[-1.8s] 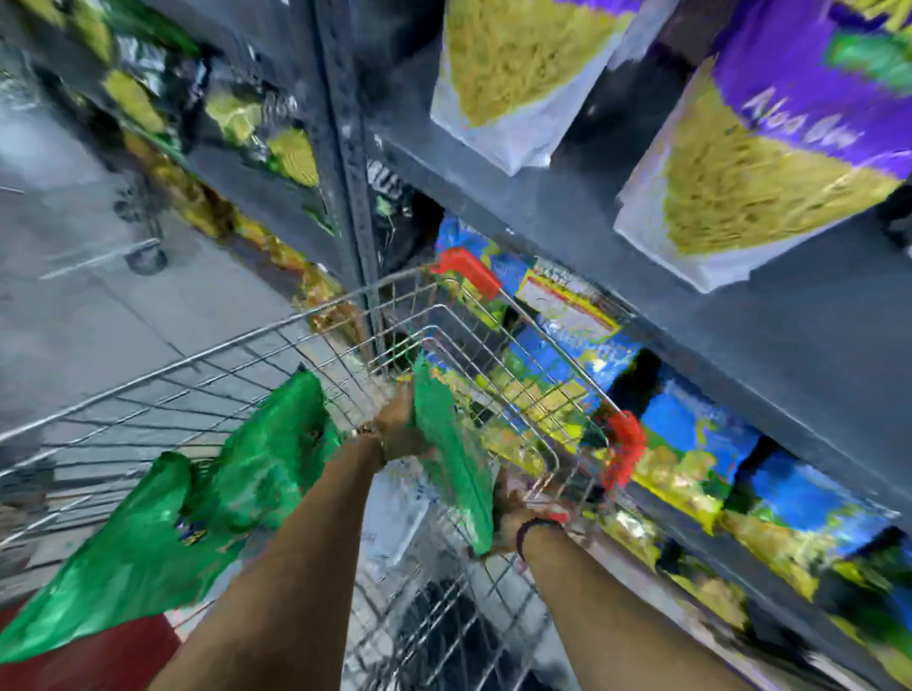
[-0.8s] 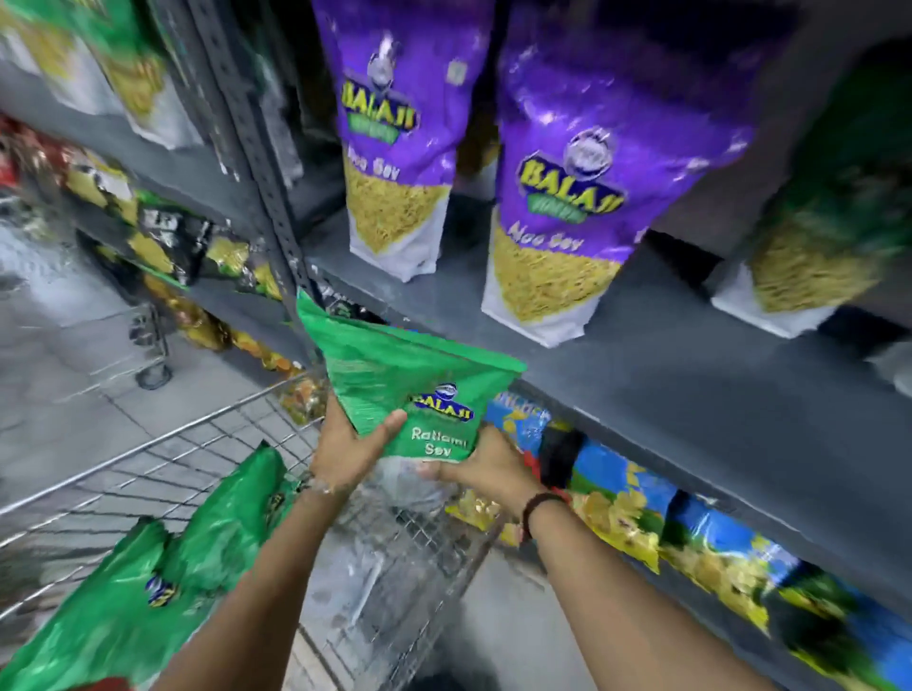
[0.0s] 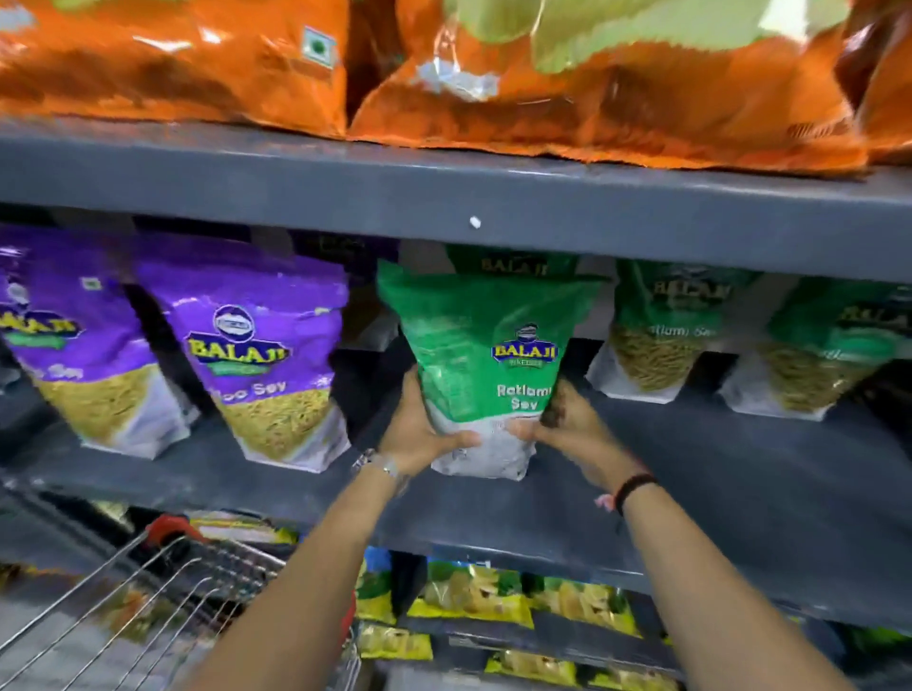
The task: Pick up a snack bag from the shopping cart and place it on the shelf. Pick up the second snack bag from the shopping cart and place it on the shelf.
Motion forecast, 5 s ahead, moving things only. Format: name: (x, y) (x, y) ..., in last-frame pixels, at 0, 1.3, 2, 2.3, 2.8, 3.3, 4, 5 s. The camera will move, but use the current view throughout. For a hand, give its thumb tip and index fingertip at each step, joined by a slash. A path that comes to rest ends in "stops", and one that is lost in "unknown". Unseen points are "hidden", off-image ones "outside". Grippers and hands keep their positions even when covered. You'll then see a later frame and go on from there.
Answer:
green Balaji Ratlami Sev bag: (487, 368) (473, 353) (467, 354) stops
green Balaji Ratlami Sev bag: outside outside outside outside outside outside (214, 582) (659, 385)
left hand: (501, 445)/(438, 369) (429, 433)/(432, 388) (427, 454)/(396, 412) (231, 601)/(208, 576) outside outside outside/(179, 658) (609, 468)/(562, 426)
right hand: (511, 439)/(521, 392) (489, 449)/(535, 373) (475, 462)/(525, 409) (385, 558)/(381, 524) outside outside outside/(295, 569) (642, 483)/(683, 436)

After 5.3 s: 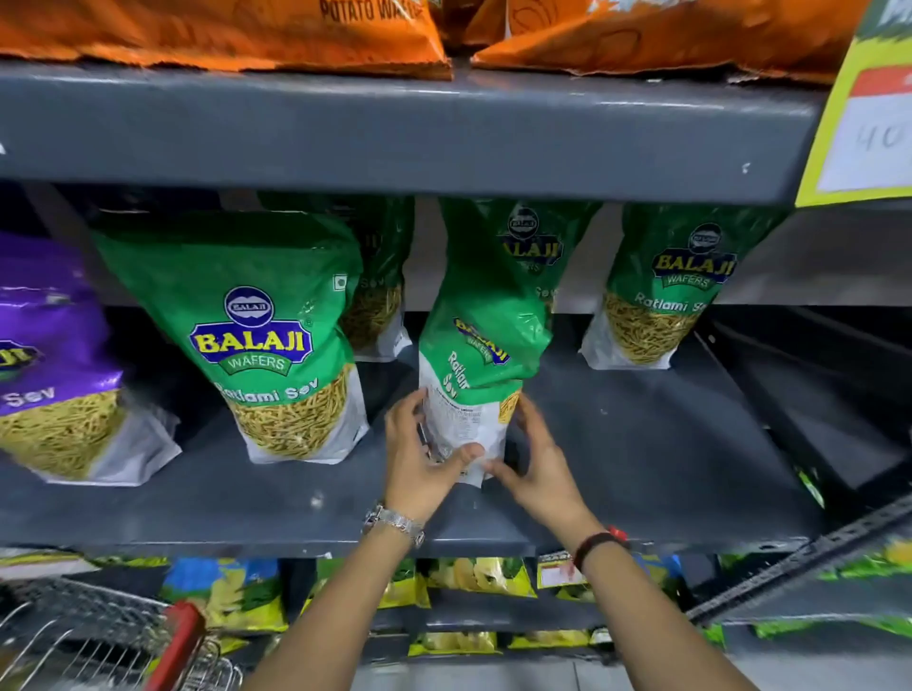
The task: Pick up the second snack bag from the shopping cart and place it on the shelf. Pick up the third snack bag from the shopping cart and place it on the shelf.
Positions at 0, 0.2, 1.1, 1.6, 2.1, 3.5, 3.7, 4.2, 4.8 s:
green Balaji Ratlami Sev bag: (477, 363) (456, 366) (465, 341) hidden hidden (454, 340) stops
green Balaji Ratlami Sev bag: outside outside outside outside outside (277, 520) (591, 463) (686, 353) (732, 362)
left hand: (476, 444)/(431, 390) (484, 433)/(415, 373) (435, 438)/(389, 391) outside outside (338, 604)/(268, 547) (570, 564)/(492, 479) (634, 430)/(580, 375) (710, 454)/(629, 386)
right hand: (481, 459)/(517, 390) (499, 459)/(495, 423) (476, 449)/(541, 393) outside/(13, 675) outside (379, 546)/(393, 427) (590, 522)/(606, 430) (670, 433)/(688, 375) (638, 478)/(661, 428)

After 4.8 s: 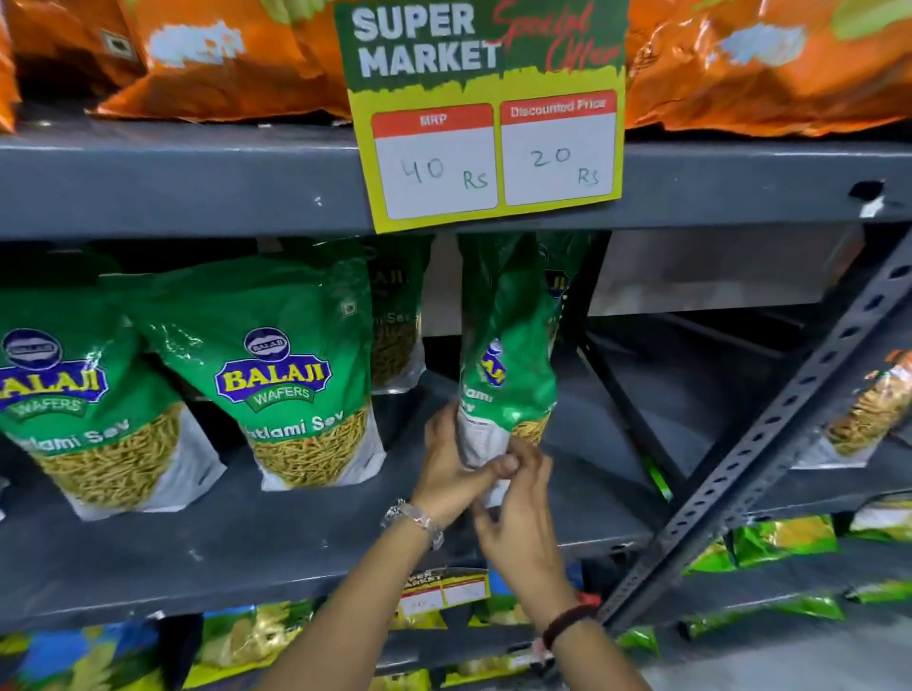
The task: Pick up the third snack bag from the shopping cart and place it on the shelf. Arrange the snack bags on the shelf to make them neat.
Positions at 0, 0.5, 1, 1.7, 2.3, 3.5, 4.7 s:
green Balaji Ratlami Sev bag: (68, 392) (68, 392) (68, 392) (68, 392) (68, 392) (68, 392) (93, 400)
green Balaji Ratlami Sev bag: (278, 373) (278, 373) (278, 373) (278, 373) (278, 373) (348, 386) (379, 389)
green Balaji Ratlami Sev bag: (507, 373) (486, 363) (495, 358) (550, 365) (588, 370) stops
left hand: (520, 463)/(471, 403) (431, 408)/(432, 390) (479, 457)/(437, 397) (534, 487)/(489, 438) (313, 483)/(243, 488) (341, 516)/(294, 450) (125, 527)/(86, 456)
right hand: (475, 494)/(497, 441) (506, 456)/(559, 377) (500, 468)/(535, 392) (554, 482)/(584, 428) (362, 491)/(398, 430) (387, 516)/(442, 453) (131, 529)/(197, 459)

